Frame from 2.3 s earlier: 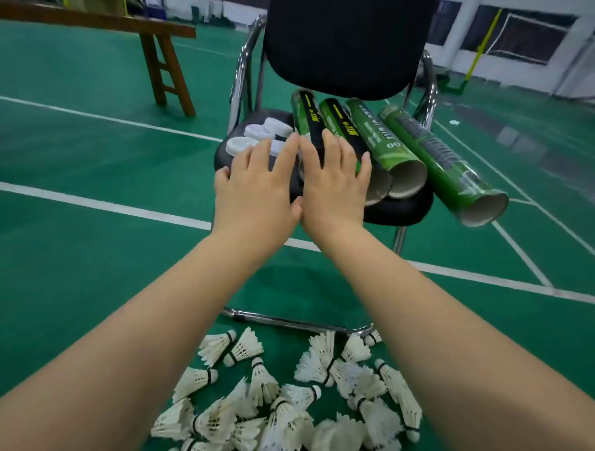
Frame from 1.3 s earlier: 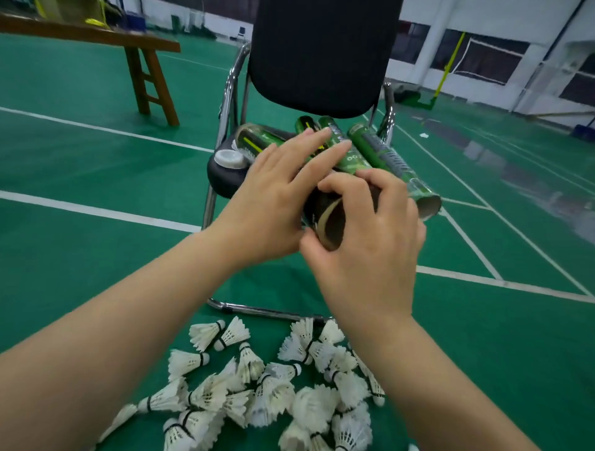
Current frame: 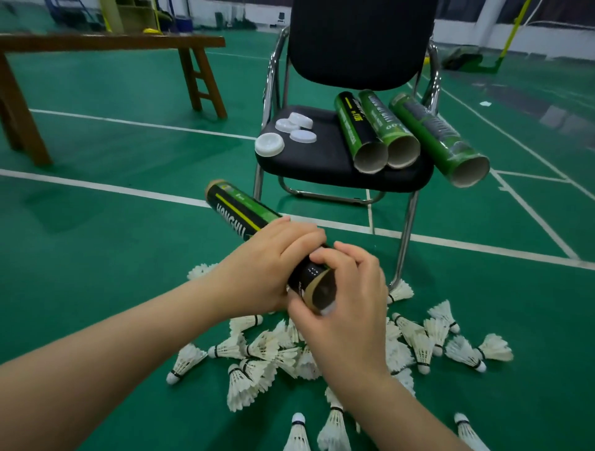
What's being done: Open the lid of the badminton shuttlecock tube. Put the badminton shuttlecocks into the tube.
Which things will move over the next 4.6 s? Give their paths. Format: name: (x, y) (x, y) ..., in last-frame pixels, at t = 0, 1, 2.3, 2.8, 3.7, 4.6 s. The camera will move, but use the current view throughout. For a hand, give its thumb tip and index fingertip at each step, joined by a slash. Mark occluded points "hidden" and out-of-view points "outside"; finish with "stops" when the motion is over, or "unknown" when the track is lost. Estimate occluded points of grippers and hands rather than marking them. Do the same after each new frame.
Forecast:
black and green Hangyu shuttlecock tube: (265, 237) (256, 239) (217, 304) (213, 339) (234, 346) (227, 355)
white feather shuttlecock: hidden hidden hidden (315, 342) (315, 315) hidden
left hand: (312, 272)/(323, 232) (298, 265)/(305, 232) (274, 320)/(274, 282) (277, 337)/(270, 305) (303, 339)/(290, 302) (299, 346)/(285, 317)
right hand: (290, 293)/(311, 253) (280, 277)/(302, 242) (299, 296)/(308, 274) (313, 352)/(328, 327) (307, 308)/(312, 297) (351, 312)/(340, 316)

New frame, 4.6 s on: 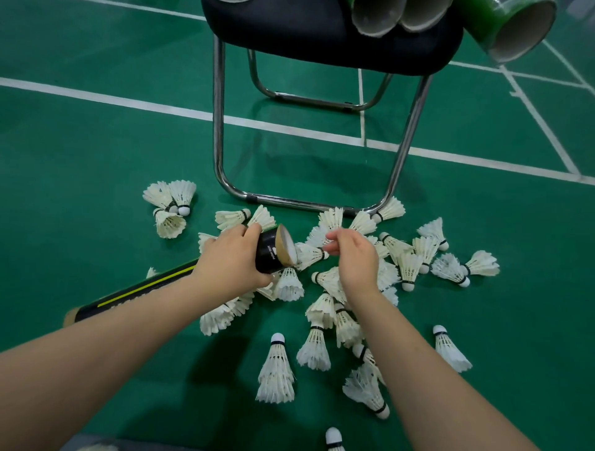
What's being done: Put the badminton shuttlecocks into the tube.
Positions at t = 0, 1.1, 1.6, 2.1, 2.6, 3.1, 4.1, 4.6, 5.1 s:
black and green Hangyu shuttlecock tube: (186, 286) (171, 269) (167, 264) (164, 235) (165, 238) (94, 277) (118, 240) (121, 248) (113, 260)
white feather shuttlecock: (310, 254) (310, 254) (270, 220) (238, 177) (206, 192) hidden hidden hidden hidden
white feather shuttlecock: (261, 219) (261, 219) (261, 219) (261, 219) (261, 219) (261, 219) (259, 219) (238, 196) hidden
left hand: (276, 271)/(259, 240) (250, 254)/(239, 215) (247, 247)/(233, 209) (229, 248)/(232, 206) (220, 251)/(216, 206) (196, 279)/(193, 236) (197, 232)/(190, 196) (204, 237)/(195, 202) (203, 248)/(192, 207)
right hand: (339, 232)/(325, 237) (289, 252)/(290, 225) (269, 240)/(286, 221) (259, 217)/(259, 185) (248, 217)/(244, 195) (180, 281)/(177, 279) (250, 220)/(270, 207) (243, 195)/(239, 200) (191, 246)/(181, 234)

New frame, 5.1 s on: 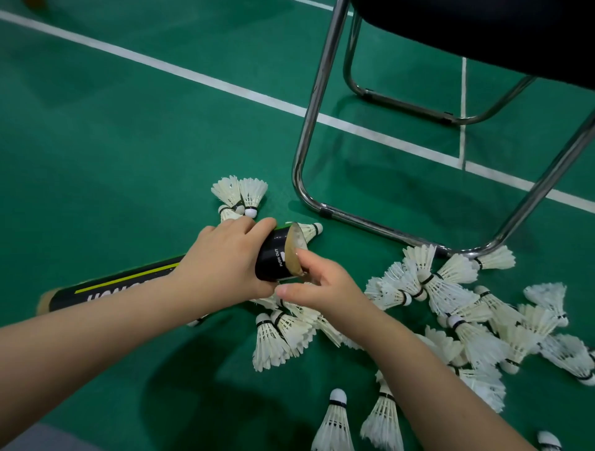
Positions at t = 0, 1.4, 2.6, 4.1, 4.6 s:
black and green Hangyu shuttlecock tube: (177, 279) (135, 265) (92, 310) (94, 316) (106, 318)
white feather shuttlecock: (310, 232) (288, 242) (223, 263) hidden hidden
white feather shuttlecock: (282, 264) (282, 264) (282, 264) (264, 235) (239, 262)
left hand: (279, 283)/(273, 226) (227, 262)/(222, 222) (204, 301)/(200, 246) (207, 297)/(202, 249) (220, 296)/(209, 240)
right hand: (275, 290)/(262, 265) (298, 239)/(275, 217) (187, 289)/(206, 306) (274, 206)/(268, 215) (237, 274)/(244, 239)

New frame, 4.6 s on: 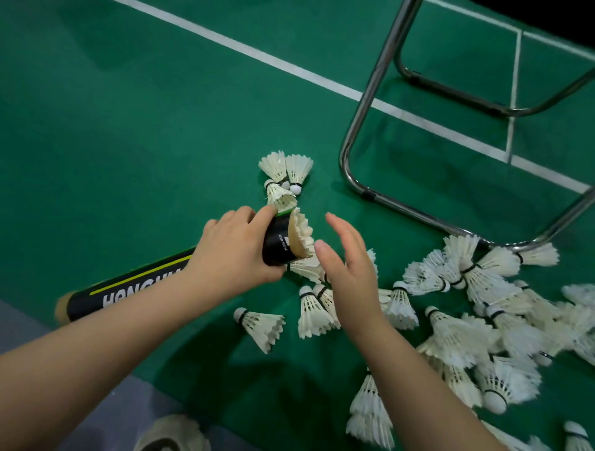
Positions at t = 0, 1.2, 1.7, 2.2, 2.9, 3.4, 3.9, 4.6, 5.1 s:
black and green Hangyu shuttlecock tube: (186, 272) (150, 254) (157, 248) (172, 256) (179, 274) (157, 273) stops
white feather shuttlecock: (279, 195) (279, 195) (282, 195) (294, 205) hidden hidden hidden hidden hidden
white feather shuttlecock: (307, 268) (307, 268) (307, 268) (307, 268) (307, 268) (307, 268) (307, 265) (331, 226) (291, 235)
left hand: (286, 263)/(276, 210) (252, 232)/(240, 191) (249, 232)/(238, 193) (268, 247)/(257, 205) (283, 275)/(271, 231) (256, 271)/(246, 223) (259, 269)/(247, 220) (254, 270)/(244, 222) (259, 271)/(248, 223)
right hand: (316, 242)/(317, 210) (278, 203)/(299, 186) (276, 198)/(297, 187) (298, 202)/(299, 176) (277, 278)/(289, 280) (319, 251)/(343, 228) (308, 272)/(312, 252) (339, 236)/(336, 217) (298, 228)/(290, 208)

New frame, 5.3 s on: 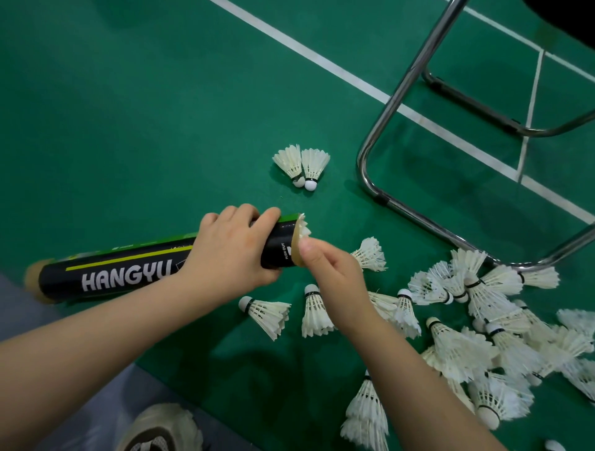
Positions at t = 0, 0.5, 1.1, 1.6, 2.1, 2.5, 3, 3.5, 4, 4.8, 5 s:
black and green Hangyu shuttlecock tube: (167, 261) (165, 262) (111, 289) (129, 299) (144, 309) (155, 319) (159, 309) (164, 308) (170, 308) (190, 314) (188, 311)
white feather shuttlecock: (266, 314) (266, 314) (279, 298) (279, 282) hidden hidden hidden hidden hidden hidden hidden
white feather shuttlecock: (316, 312) (316, 312) (316, 312) (316, 312) (316, 312) (316, 312) (316, 312) (336, 308) (323, 276) stops
left hand: (275, 271)/(269, 219) (271, 270)/(267, 218) (224, 303)/(226, 251) (237, 324)/(241, 268) (264, 319)/(264, 270) (272, 340)/(271, 283) (276, 318)/(268, 257) (278, 314)/(268, 253) (284, 314)/(274, 253) (301, 320)/(291, 262) (297, 319)/(289, 261)
right hand: (293, 244)/(281, 262) (308, 234)/(302, 244) (272, 312)/(291, 274) (265, 292)/(284, 246) (250, 326)/(249, 300) (277, 305)/(273, 302) (294, 329)/(330, 300) (333, 320)/(352, 296) (344, 279)/(338, 248) (322, 275)/(327, 233) (340, 276)/(336, 241)

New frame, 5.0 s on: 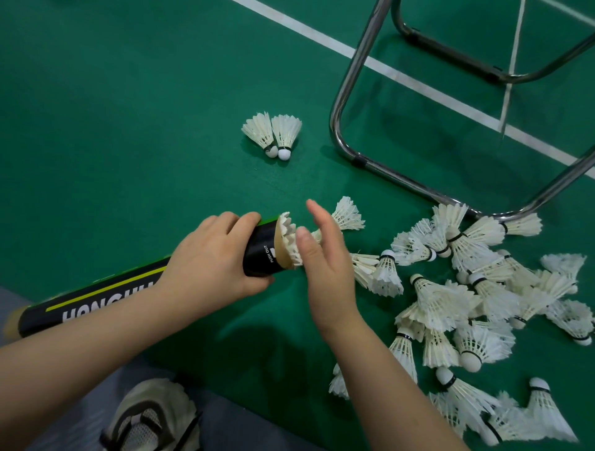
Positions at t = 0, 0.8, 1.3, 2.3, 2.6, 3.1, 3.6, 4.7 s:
black and green Hangyu shuttlecock tube: (153, 285) (157, 288) (157, 272) (157, 286) (156, 283) (160, 282) (161, 281) (168, 298)
white feather shuttlecock: (319, 270) (319, 270) (319, 270) (319, 270) (319, 270) (319, 270) (341, 248) hidden
left hand: (270, 283)/(257, 227) (273, 288)/(263, 235) (272, 259)/(255, 206) (279, 283)/(265, 232) (279, 278)/(265, 226) (276, 277)/(259, 218) (279, 275)/(262, 217) (283, 297)/(273, 249)
right hand: (298, 231)/(297, 199) (283, 226)/(273, 244) (323, 235)/(333, 236) (248, 283)/(249, 273) (280, 219)/(276, 242) (312, 294)/(346, 261) (357, 246)/(367, 236) (262, 297)/(257, 294)

